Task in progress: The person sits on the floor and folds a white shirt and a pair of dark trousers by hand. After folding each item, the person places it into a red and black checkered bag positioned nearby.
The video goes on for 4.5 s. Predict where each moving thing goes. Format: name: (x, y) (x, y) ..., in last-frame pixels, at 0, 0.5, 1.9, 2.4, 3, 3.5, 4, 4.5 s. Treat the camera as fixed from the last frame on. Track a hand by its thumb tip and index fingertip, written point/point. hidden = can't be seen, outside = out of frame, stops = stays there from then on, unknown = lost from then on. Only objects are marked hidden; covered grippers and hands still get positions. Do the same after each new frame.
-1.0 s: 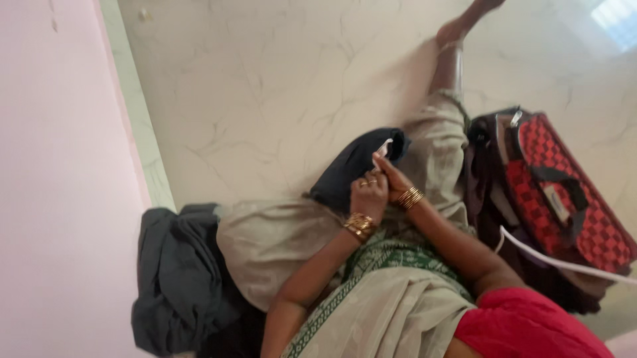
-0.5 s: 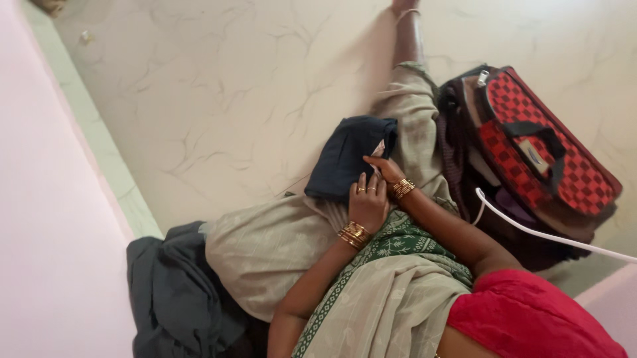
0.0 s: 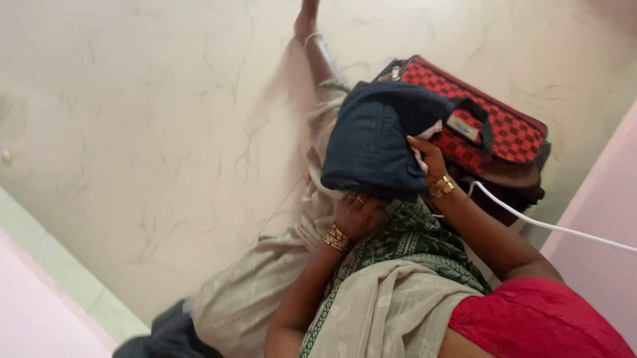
folded navy trousers: (378, 139) (433, 149) (445, 140) (449, 136) (453, 136) (451, 138) (476, 156) (476, 156)
red and black checkered bag: (478, 134) (478, 134) (448, 108) (450, 106) (454, 107) (454, 104) (470, 111) (470, 111)
left hand: (380, 204)/(378, 197) (397, 142)/(406, 126) (415, 89)/(421, 80) (413, 91)/(426, 77) (414, 96)/(423, 83) (409, 103)/(420, 95) (388, 107)/(388, 88) (188, 315)/(161, 329)
right hand: (409, 139)/(396, 139) (460, 155)/(450, 154) (470, 139)/(471, 142) (492, 121)/(510, 121) (485, 122)/(511, 124) (464, 105)/(480, 102) (393, 111)/(403, 95) (322, 142)/(318, 141)

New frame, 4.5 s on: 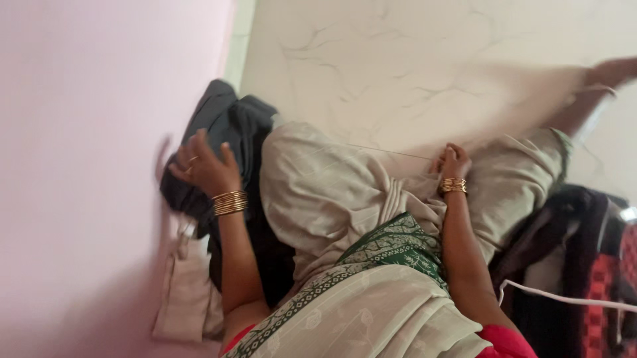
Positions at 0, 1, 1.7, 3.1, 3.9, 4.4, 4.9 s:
dark grey shirt: (221, 134) (397, 137) (463, 138) (405, 97) (416, 110) (403, 102) (434, 52)
left hand: (232, 145)/(209, 133) (395, 150)/(392, 139) (370, 142)/(369, 128) (350, 157)/(347, 141) (347, 152)/(348, 144) (340, 145)/(343, 145) (339, 128)/(344, 126)
right hand: (452, 142)/(450, 137) (419, 138)/(415, 132) (460, 133)/(461, 125) (441, 126)/(439, 122) (433, 119)/(435, 112) (457, 62)/(467, 64) outside

